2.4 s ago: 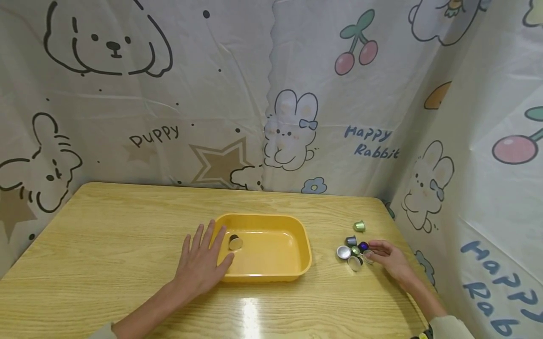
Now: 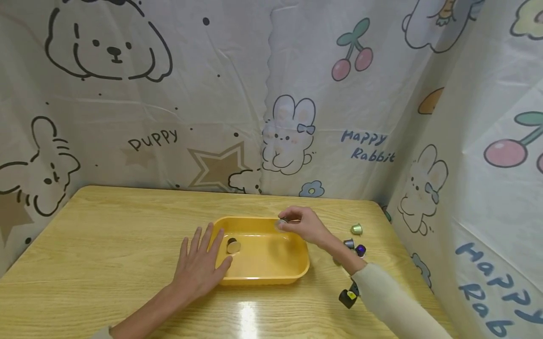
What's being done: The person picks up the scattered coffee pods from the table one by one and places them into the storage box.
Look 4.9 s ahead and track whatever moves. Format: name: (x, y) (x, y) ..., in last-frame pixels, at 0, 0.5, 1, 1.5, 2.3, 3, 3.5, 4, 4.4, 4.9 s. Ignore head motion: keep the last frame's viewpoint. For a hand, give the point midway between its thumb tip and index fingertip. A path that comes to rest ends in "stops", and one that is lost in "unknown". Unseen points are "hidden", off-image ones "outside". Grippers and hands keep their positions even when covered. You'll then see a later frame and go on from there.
olive-gold coffee pod: (282, 223) (263, 228) (254, 230) (251, 235) (252, 244) (253, 246) (240, 238) stops
right hand: (278, 220) (260, 224) (252, 227) (248, 232) (249, 241) (249, 242) (254, 238) (276, 233) (309, 232) (343, 240)

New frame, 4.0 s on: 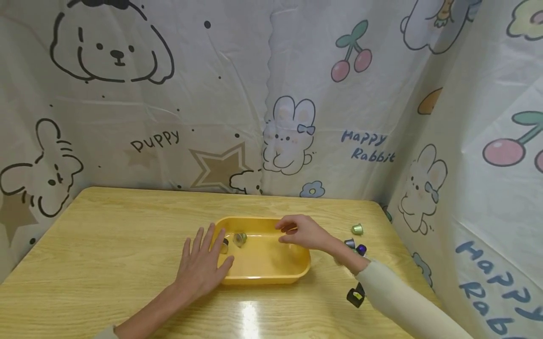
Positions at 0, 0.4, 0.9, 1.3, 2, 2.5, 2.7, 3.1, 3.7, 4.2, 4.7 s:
right hand: (277, 233) (310, 231) (344, 240) (358, 250) (364, 258) (364, 254) (363, 252) (360, 248) stops

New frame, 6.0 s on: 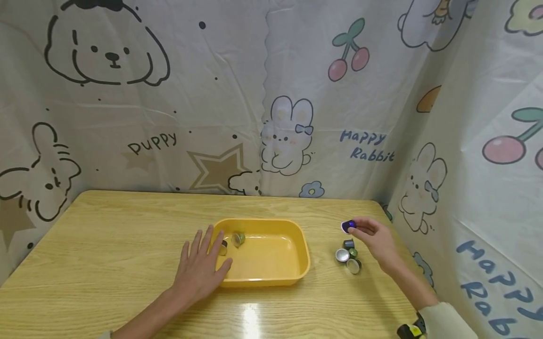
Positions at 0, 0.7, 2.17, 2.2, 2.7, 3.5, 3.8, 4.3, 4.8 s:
purple coffee pod: (349, 226) (314, 223) (272, 224) (272, 224) (269, 228) (259, 235) (258, 237) (255, 242) (254, 242)
right hand: (348, 225) (312, 221) (273, 222) (273, 222) (269, 226) (260, 232) (259, 235) (256, 239) (255, 240)

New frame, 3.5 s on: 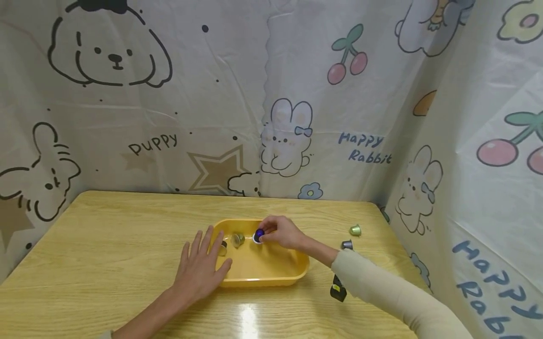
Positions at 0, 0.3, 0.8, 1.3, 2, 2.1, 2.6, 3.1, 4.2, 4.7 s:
right hand: (259, 233) (258, 235) (255, 240) (255, 241) (256, 240) (257, 238) (265, 230) (289, 220) (346, 234) (354, 248)

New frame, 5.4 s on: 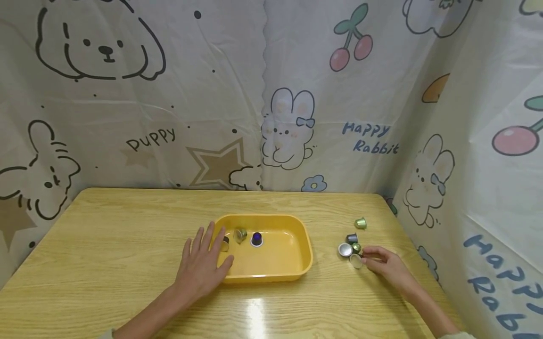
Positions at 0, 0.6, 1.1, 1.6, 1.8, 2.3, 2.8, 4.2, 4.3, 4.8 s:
black coffee pod with foil lid: (356, 261) (356, 261) (356, 262) (358, 263) (359, 263) (354, 252) (335, 236) (275, 226) (274, 227) (269, 234)
right hand: (358, 252) (356, 255) (355, 258) (357, 258) (358, 257) (353, 246) (334, 232) (275, 224) (274, 224) (270, 229)

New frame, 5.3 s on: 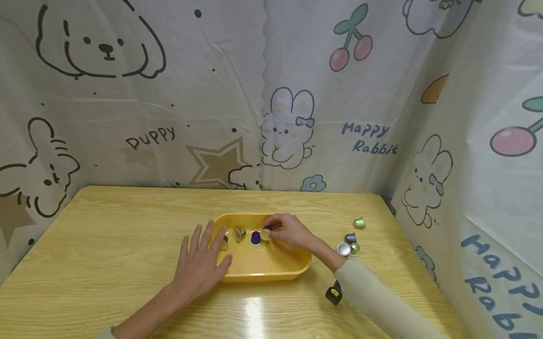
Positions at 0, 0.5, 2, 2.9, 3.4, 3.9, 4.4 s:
right hand: (267, 229) (267, 231) (268, 228) (306, 215) (329, 222) (344, 233) (348, 241)

